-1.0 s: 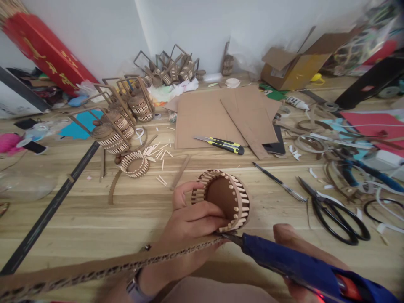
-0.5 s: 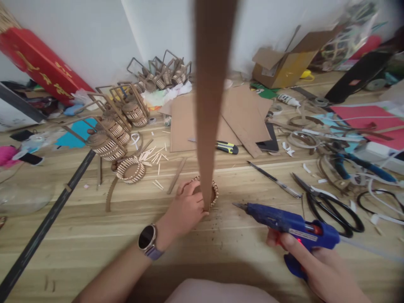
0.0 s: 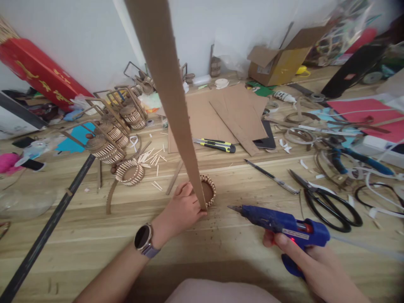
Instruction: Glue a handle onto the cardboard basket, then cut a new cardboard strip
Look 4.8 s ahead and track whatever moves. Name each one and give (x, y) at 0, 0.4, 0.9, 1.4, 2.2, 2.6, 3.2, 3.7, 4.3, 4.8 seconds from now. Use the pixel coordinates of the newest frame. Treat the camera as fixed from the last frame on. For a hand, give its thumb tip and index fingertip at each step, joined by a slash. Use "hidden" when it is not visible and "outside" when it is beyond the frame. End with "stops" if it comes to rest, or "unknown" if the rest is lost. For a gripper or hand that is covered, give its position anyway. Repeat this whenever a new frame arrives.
blue hot glue gun: (289, 231) (288, 234) (284, 237) (281, 214) (285, 215) (276, 207) (275, 199) (265, 196) stops
long cardboard strip: (174, 97) (176, 96) (167, 98) (199, 90) (200, 77) (209, 75) (218, 67) (221, 72) (230, 78) (230, 82)
left hand: (206, 213)/(200, 211) (207, 209)/(202, 208) (206, 209)/(205, 210) (204, 205)/(204, 199) (209, 202)/(204, 204) (204, 202)/(205, 192) (200, 204)/(201, 194) (199, 203)/(203, 194) (196, 202)/(200, 193) (192, 201)/(192, 188)
right hand: (272, 228)/(267, 245) (271, 234)/(266, 248) (271, 235)/(265, 248) (270, 209)/(262, 221) (280, 209)/(271, 214) (276, 235)/(261, 200) (279, 227)/(261, 201) (266, 205)/(260, 212) (264, 218)/(269, 214) (217, 207)/(213, 194)

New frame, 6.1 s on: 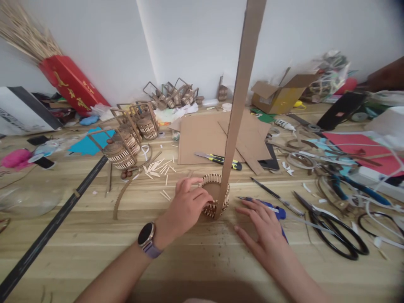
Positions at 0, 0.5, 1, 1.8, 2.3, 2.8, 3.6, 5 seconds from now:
round cardboard basket base: (213, 211) (213, 211) (213, 212) (215, 213) hidden hidden (208, 234) (208, 234)
round cardboard basket tier: (215, 191) (215, 193) (214, 195) (215, 195) (209, 214) stops
long cardboard strip: (239, 103) (239, 103) (247, 104) (250, 108) (258, 98) (255, 96) (247, 108) (225, 137)
left hand: (206, 198)/(212, 202) (209, 208)/(213, 187) (212, 214)/(206, 176) (215, 215)/(202, 172) (238, 213)/(254, 199) unknown
right hand: (236, 223)/(236, 212) (235, 210)/(236, 188) (227, 211)/(225, 187) (230, 213)/(232, 185) (246, 206)/(239, 189) (239, 196)/(222, 189) (222, 198)/(213, 192) (222, 183)/(226, 193)

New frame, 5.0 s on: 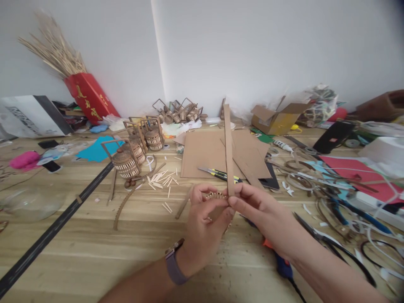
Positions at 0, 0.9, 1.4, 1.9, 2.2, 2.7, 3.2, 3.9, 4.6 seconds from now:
long cardboard strip: (229, 156) (236, 142) (233, 156) (233, 164) (235, 173) (237, 173) (247, 184) (209, 206) (205, 209)
left hand: (236, 206)/(236, 206) (238, 201)/(237, 204) (230, 205)/(226, 212) (204, 208)/(200, 216) (203, 209)/(198, 218) (201, 208)/(198, 217) (204, 208)/(194, 218) (198, 216)/(196, 219) (194, 210)/(192, 219)
right hand: (226, 197)/(230, 207) (223, 192)/(231, 205) (226, 186)/(222, 190) (221, 202)/(210, 209) (231, 197)/(225, 200) (238, 208)/(238, 218) (242, 234)/(228, 231) (218, 204)/(211, 201) (214, 208)/(207, 206)

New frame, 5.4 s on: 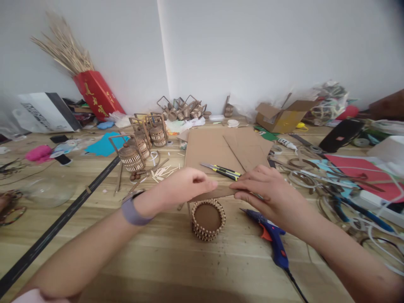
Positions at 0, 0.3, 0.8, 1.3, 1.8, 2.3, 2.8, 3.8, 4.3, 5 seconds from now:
round cardboard basket base: (206, 235) (206, 235) (206, 235) (206, 235) (206, 235) (206, 235) (204, 236) (197, 227) stops
round cardboard basket tier: (208, 217) (208, 217) (208, 217) (208, 217) (208, 217) (208, 217) (205, 218) (203, 188) (176, 175) (175, 175)
long cardboard strip: (222, 192) (219, 194) (218, 192) (219, 194) (218, 194) (215, 195) (218, 196) (217, 196) (215, 200) (222, 201)
short cardboard strip: (181, 206) (181, 206) (181, 206) (181, 206) (181, 206) (181, 206) (181, 206) (181, 206) (181, 206) (219, 178)
left hand: (218, 183)/(206, 196) (236, 192)/(221, 196) (235, 190)/(227, 194) (237, 189)/(223, 194) (233, 190)/(218, 194) (204, 163)/(201, 175) (206, 254)/(192, 193) (195, 178)/(198, 177) (178, 176)/(175, 174) (211, 190)/(211, 188)
right hand: (234, 191)/(228, 190) (234, 191)/(226, 190) (233, 188)/(226, 190) (229, 195)/(222, 190) (227, 200)/(220, 197) (224, 211)/(223, 213) (223, 211)/(225, 216) (229, 215)/(230, 217) (225, 219)/(227, 223) (229, 193)/(222, 193)

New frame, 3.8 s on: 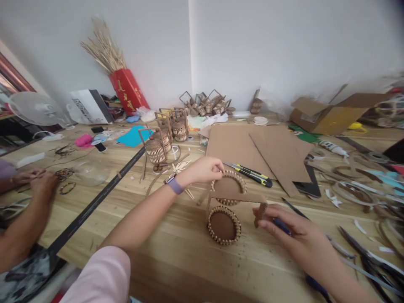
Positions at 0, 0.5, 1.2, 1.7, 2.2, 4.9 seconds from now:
round cardboard basket base: (223, 226) (223, 226) (223, 226) (223, 226) (227, 216) (223, 206)
round cardboard basket tier: (228, 187) (198, 171) stops
long cardboard strip: (243, 197) (241, 202) (248, 204) (250, 209) hidden (236, 216)
short cardboard strip: (203, 197) (203, 197) (250, 179) (270, 203) hidden hidden
left hand: (219, 176)/(222, 175) (199, 171)/(197, 170) (235, 190)/(235, 189) (199, 198)/(196, 195) (213, 211)/(215, 198) (224, 225)/(224, 228)
right hand: (257, 220)/(258, 222) (253, 224)/(253, 228) (259, 196)/(248, 196) (259, 203)/(255, 207) unknown

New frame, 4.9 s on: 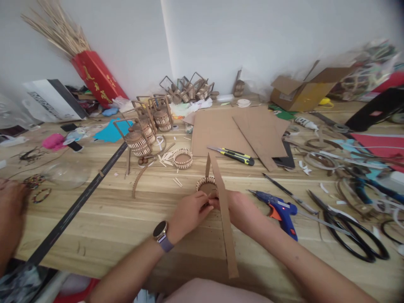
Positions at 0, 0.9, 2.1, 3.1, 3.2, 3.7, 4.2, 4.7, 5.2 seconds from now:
blue hot glue gun: (280, 210) (280, 210) (280, 210) (280, 210) (280, 210) (280, 206) (281, 212) (264, 223) (249, 223)
long cardboard strip: (222, 195) (195, 196) (239, 182) (237, 175) (234, 176) (231, 177) (227, 179) (230, 180) (240, 173)
short cardboard strip: hidden hidden (219, 197) (216, 194) (217, 194) (218, 191) (217, 191) (202, 184) (221, 187)
left hand: (212, 205)/(212, 208) (205, 204)/(204, 206) (209, 204)/(214, 205) (215, 204)/(213, 203) (214, 204)/(213, 205) (212, 203)/(210, 208) (214, 202)/(215, 206) (202, 192)/(192, 205) (209, 199)/(214, 197)
right hand: (213, 200)/(208, 205) (289, 226)/(283, 226) (216, 203)/(208, 206) (215, 200)/(211, 200) (220, 199)/(217, 197) (269, 208)/(286, 213) (275, 219)/(282, 225) (249, 231)/(247, 228) (234, 226)/(236, 226)

